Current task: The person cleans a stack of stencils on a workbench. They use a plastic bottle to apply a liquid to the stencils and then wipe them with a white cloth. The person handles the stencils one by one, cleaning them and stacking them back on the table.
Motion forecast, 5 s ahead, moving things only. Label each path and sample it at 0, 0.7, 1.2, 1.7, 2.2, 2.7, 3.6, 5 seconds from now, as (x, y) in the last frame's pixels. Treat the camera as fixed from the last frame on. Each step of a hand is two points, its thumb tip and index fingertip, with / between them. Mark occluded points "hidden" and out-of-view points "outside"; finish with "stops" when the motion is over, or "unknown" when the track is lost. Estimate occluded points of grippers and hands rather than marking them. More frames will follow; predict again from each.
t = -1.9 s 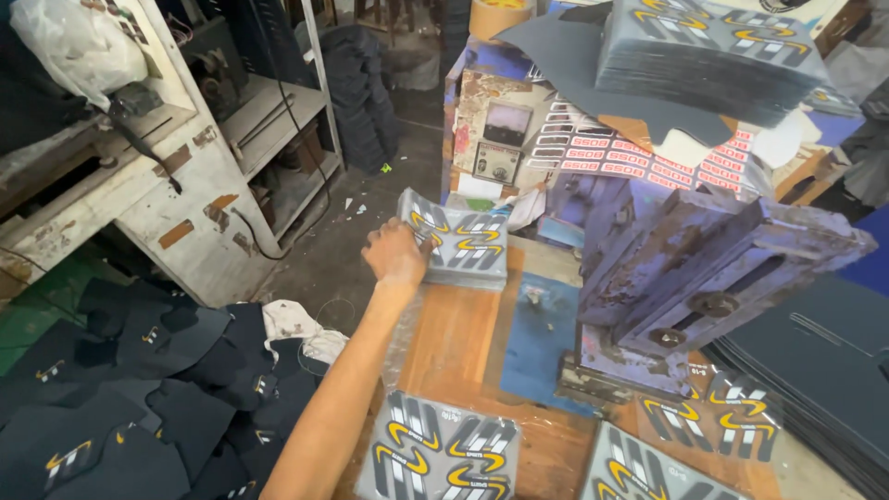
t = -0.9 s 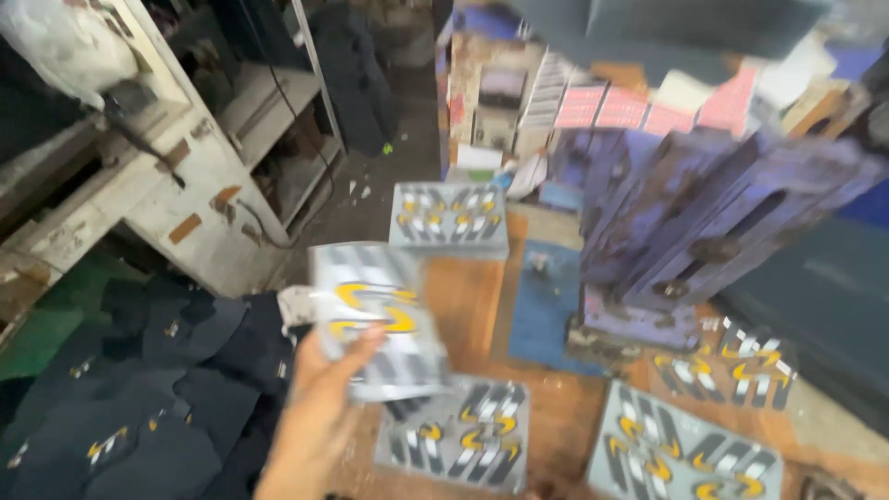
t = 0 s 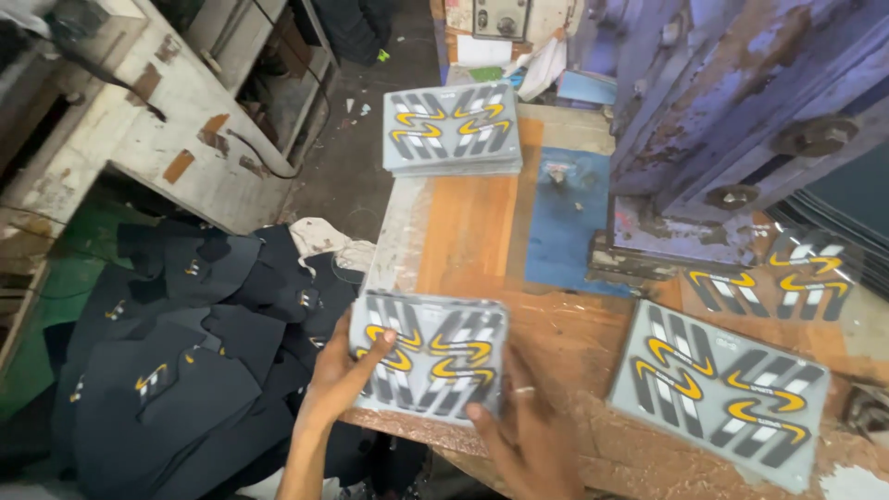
bundle of printed stencil sheets: (428, 357) (485, 355) (476, 357) (577, 421) (740, 416) (733, 417) (771, 411) (771, 411)
small dirty cloth: (867, 411) (867, 411) (867, 411) (867, 411) (867, 411) (867, 411) outside outside
left hand: (388, 334)/(351, 303) (449, 377)/(424, 338) (450, 365)/(405, 315) unknown
right hand: (479, 409)/(514, 346) (534, 384)/(551, 350) (508, 392)/(547, 338) (654, 475)/(698, 450) (794, 433)/(821, 411) outside/(846, 455) outside outside

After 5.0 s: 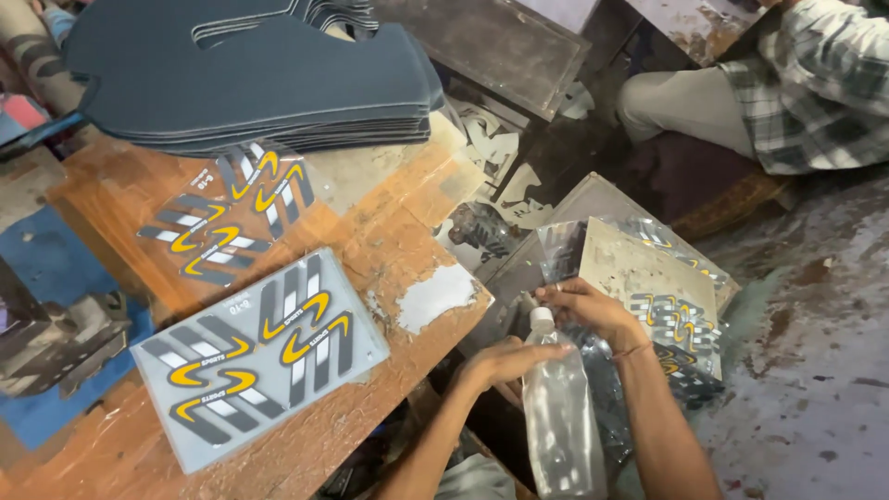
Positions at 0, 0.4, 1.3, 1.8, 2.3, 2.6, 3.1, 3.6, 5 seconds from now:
small dirty cloth: (535, 299) (511, 303) (506, 304) (516, 290) (512, 295) (534, 282) (566, 275) (502, 295) (367, 290)
clear plastic bottle with white cap: (560, 410) (543, 403) (524, 403) (514, 388) (479, 334) (493, 332) (488, 339) (335, 489) (335, 489)
left hand: (563, 351)/(545, 366) (541, 338)/(536, 334) (535, 335)/(530, 330) (556, 345)/(544, 346) (531, 322)/(503, 285) (528, 334)/(506, 302) (531, 344)/(516, 302) unknown
right hand: (541, 295)/(535, 301) (516, 298)/(516, 306) (510, 298)/(519, 299) (526, 288)/(517, 289) (524, 299)/(514, 283) (546, 286)/(538, 276) (586, 270)/(571, 269) (527, 301)/(516, 279) (383, 299)/(374, 288)

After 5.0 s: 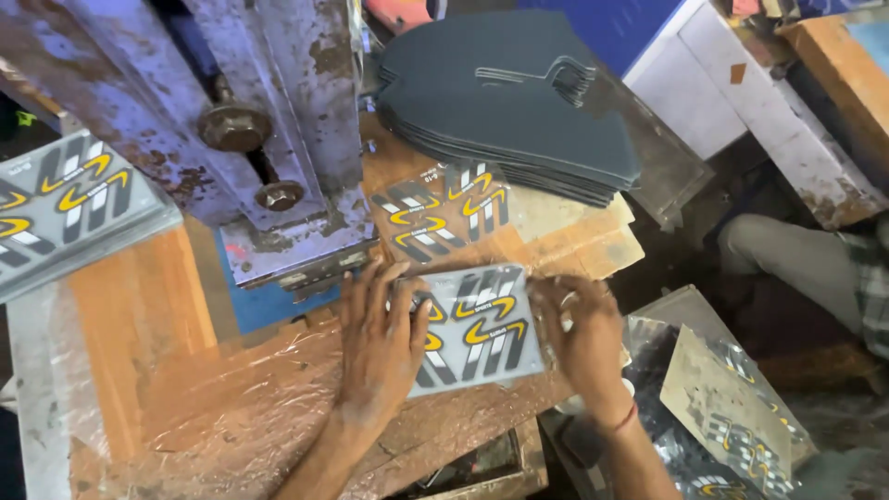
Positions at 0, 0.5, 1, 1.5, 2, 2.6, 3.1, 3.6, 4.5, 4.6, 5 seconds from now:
small dirty cloth: (542, 292) (577, 334) (453, 301) (501, 359) (540, 281) (575, 288) (507, 316) (459, 242) (564, 316) (571, 351) (573, 361)
clear printed stencil sheet: (458, 331) (265, 427) (230, 444) (230, 444) (230, 444) (230, 444) hidden hidden hidden hidden hidden
clear printed stencil sheet: hidden (448, 323) (448, 323) (448, 323) (447, 323) (449, 322) (227, 437) stops
left hand: (427, 305)/(417, 281) (266, 403)/(265, 374) (421, 292)/(412, 259) (423, 289)/(422, 267) (419, 294)/(421, 273) (419, 319)/(411, 313) (385, 329)/(363, 273) (417, 294)/(418, 261) (425, 291)/(420, 260) (425, 293)/(418, 274) (414, 293)/(422, 271)
right hand: (540, 304)/(537, 293) (595, 341)/(597, 321) (457, 309)/(450, 300) (510, 367)/(505, 357) (540, 286)/(538, 271) (586, 293)/(589, 276) (526, 324)/(522, 299) (465, 252)/(466, 246) (577, 319)/(580, 300) (593, 356)/(596, 338) (589, 367)/(595, 347)

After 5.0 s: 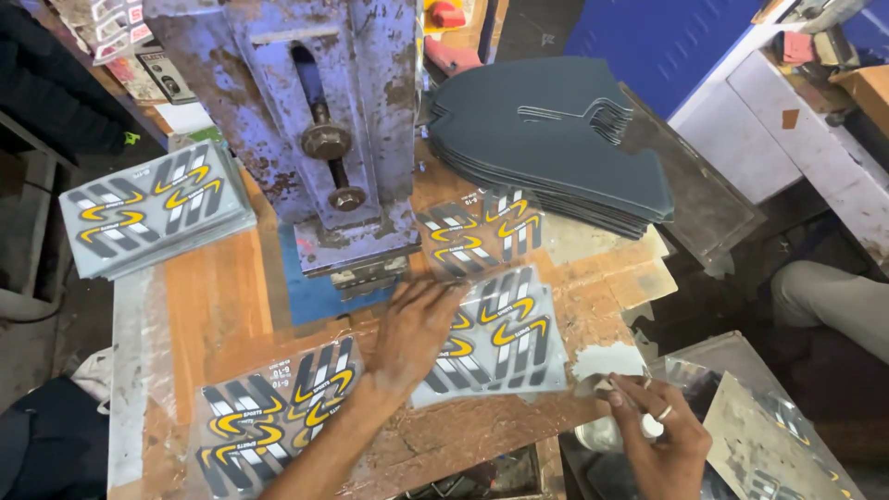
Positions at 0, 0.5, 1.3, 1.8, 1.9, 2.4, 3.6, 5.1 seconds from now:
small dirty cloth: (600, 389) (610, 391) (474, 310) (529, 355) (529, 356) (561, 313) (482, 282) (483, 339)
clear printed stencil sheet: (481, 333) (487, 338) (278, 413) (278, 413) (278, 413) (278, 413) hidden hidden
clear printed stencil sheet: hidden hidden (476, 335) (476, 335) (476, 335) (474, 325) (267, 413) hidden
left hand: (451, 309)/(460, 289) (460, 317)/(458, 310) (454, 307)/(455, 272) (458, 305)/(460, 277) (458, 306)/(462, 279) (453, 305)/(457, 287) (457, 303)/(456, 278) (459, 304)/(452, 271)
right hand: (617, 396)/(623, 377) (628, 397)/(636, 381) (485, 318)/(476, 305) (551, 362)/(546, 345) (542, 369)/(531, 348) (572, 322)/(572, 302) (490, 290)/(482, 284) (491, 355)/(477, 335)

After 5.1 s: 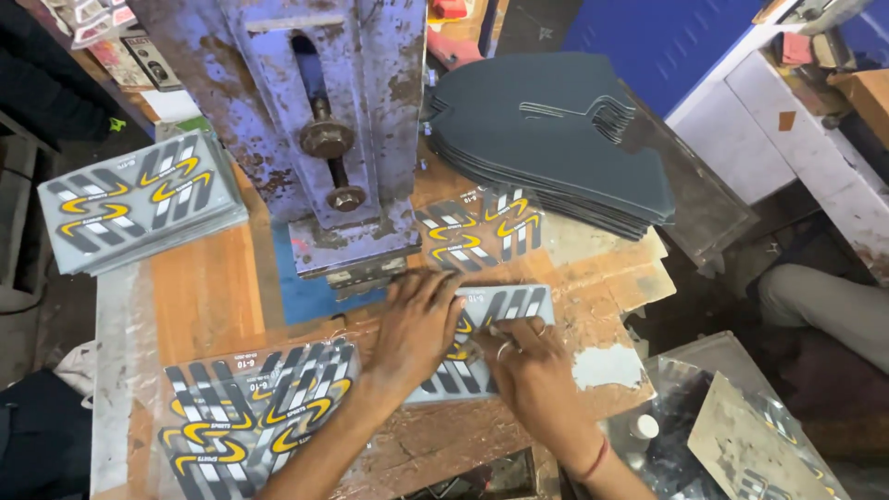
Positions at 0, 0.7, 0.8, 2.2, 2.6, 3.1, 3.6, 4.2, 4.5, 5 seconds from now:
small dirty cloth: (485, 339) (546, 336) (547, 326) (507, 263) (528, 355) (608, 333) (480, 338) (520, 372) (569, 300) (610, 363)
clear printed stencil sheet: (475, 343) (483, 331) (483, 334) (264, 402) (264, 402) hidden hidden hidden hidden hidden
clear printed stencil sheet: hidden hidden hidden (478, 335) (480, 335) (359, 421) (261, 414) (261, 414) (261, 414) hidden
clear printed stencil sheet: hidden hidden hidden hidden hidden (475, 337) (475, 337) (475, 337) (480, 335) (341, 421)
left hand: (460, 303)/(453, 269) (462, 303)/(465, 289) (461, 304)/(463, 289) (463, 304)/(459, 285) (463, 305)/(464, 285) (359, 377)/(371, 355) (463, 304)/(461, 276) (460, 309)/(473, 279) (461, 307)/(468, 286) (352, 371)/(359, 344)
right hand: (493, 355)/(478, 335) (550, 357)/(548, 348) (556, 337)/(556, 329) (513, 268)/(513, 262) (541, 365)/(538, 361) (623, 340)/(630, 323) (497, 345)/(478, 330) (533, 385)/(529, 382) (578, 317)/(579, 303) (627, 370)/(635, 351)

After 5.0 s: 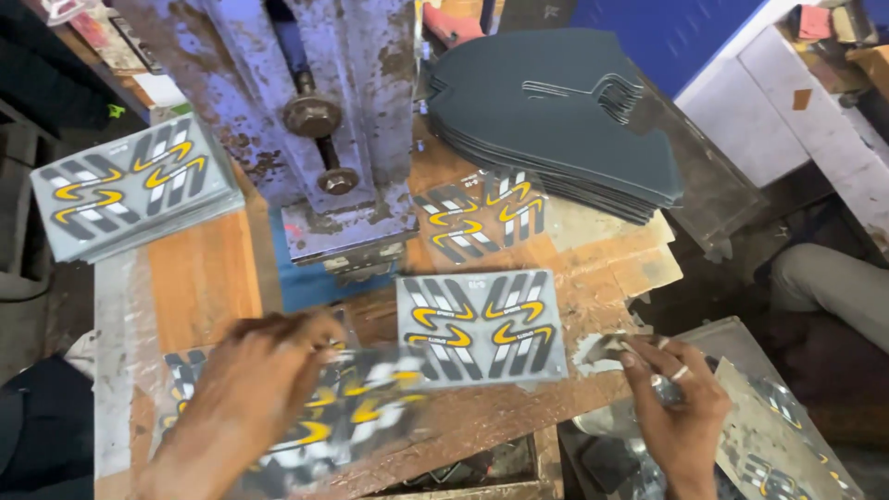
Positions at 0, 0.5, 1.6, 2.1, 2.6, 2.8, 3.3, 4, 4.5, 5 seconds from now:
small dirty cloth: (607, 349) (468, 312) (591, 315) (489, 333) (529, 262) (520, 364) (589, 305) (485, 332) (553, 274) (561, 292)
clear printed stencil sheet: (333, 410) (249, 408) (249, 408) hidden hidden hidden hidden hidden hidden hidden
clear printed stencil sheet: (481, 326) (481, 326) (465, 342) (252, 403) (252, 403) (252, 403) (252, 403) hidden hidden hidden
clear printed stencil sheet: hidden hidden hidden (470, 327) (470, 327) (470, 327) (473, 330) (255, 403) stops
left hand: (344, 359)/(351, 332) (454, 291)/(453, 259) (439, 332)/(446, 318) (439, 312)/(433, 266) (455, 298)/(452, 267) (456, 293)/(456, 262) (445, 311)/(444, 300) (458, 285)/(449, 247) (453, 288)/(454, 267) (450, 294)/(455, 274)
right hand: (624, 355)/(633, 336) (484, 328)/(470, 312) (608, 318)/(615, 301) (506, 341)/(496, 322) (529, 269)/(527, 255) (547, 353)/(539, 333) (598, 302)/(602, 287) (502, 343)/(491, 323) (548, 280)/(547, 266) (572, 301)/(575, 294)

